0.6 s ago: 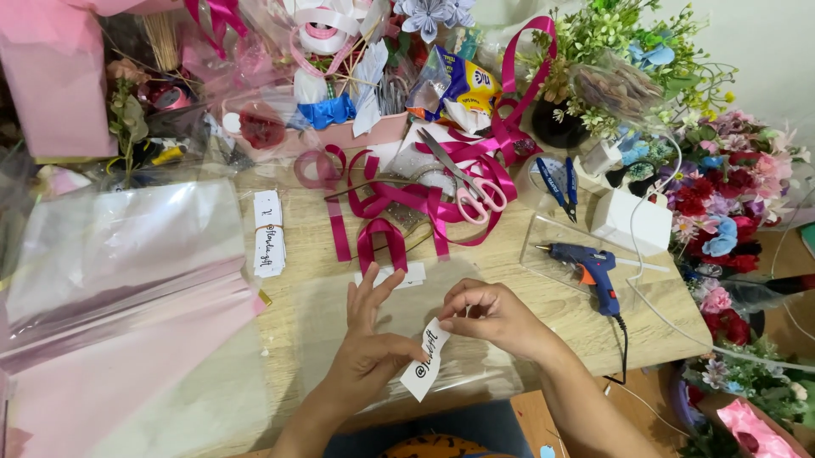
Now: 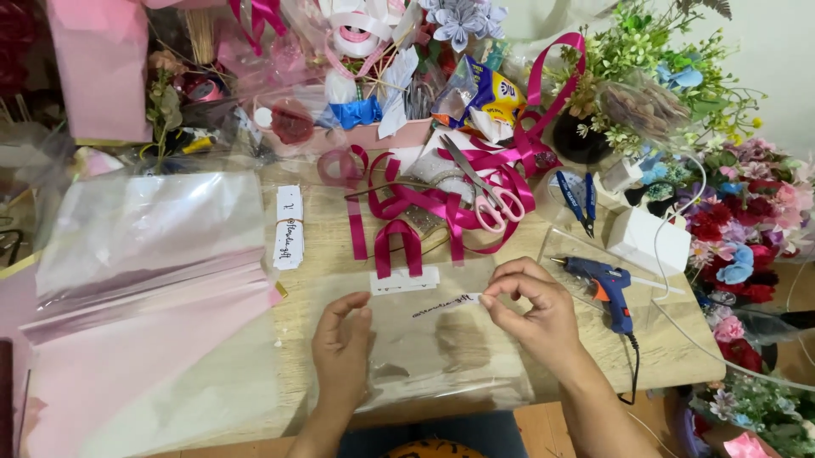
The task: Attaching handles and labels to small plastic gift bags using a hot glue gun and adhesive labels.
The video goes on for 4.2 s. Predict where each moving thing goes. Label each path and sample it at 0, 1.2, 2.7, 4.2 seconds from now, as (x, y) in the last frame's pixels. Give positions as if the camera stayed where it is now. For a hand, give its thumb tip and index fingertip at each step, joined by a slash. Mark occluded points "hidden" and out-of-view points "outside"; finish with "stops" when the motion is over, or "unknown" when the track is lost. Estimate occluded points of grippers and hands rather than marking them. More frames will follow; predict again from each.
white label with black script: (443, 307) (423, 314) (406, 289) (407, 282)
left hand: (364, 310)/(364, 298) (389, 322)/(384, 327) (376, 278)/(372, 286) (414, 308)/(388, 268)
right hand: (482, 299)/(483, 298) (461, 301)/(463, 305) (431, 270)/(432, 270) (414, 310)/(413, 267)

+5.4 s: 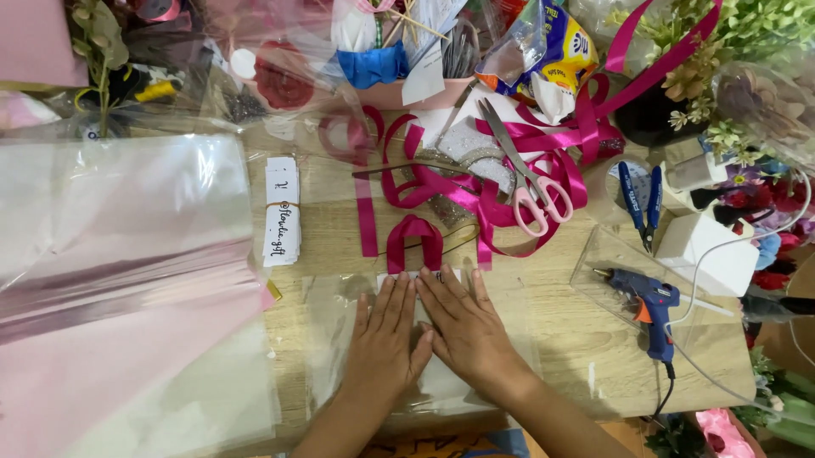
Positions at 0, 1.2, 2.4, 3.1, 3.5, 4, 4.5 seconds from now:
clear plastic bag: (127, 277) (127, 277) (140, 267) (144, 263) (138, 265) (135, 280) (31, 336)
left hand: (431, 333)/(413, 283) (387, 385)/(351, 330) outside outside outside outside unknown
right hand: (422, 328)/(415, 281) (464, 343)/(474, 287) (445, 333)/(439, 301) (238, 299)/(241, 282) (235, 293)/(249, 290) (244, 287)/(263, 252) (236, 307)/(254, 248)

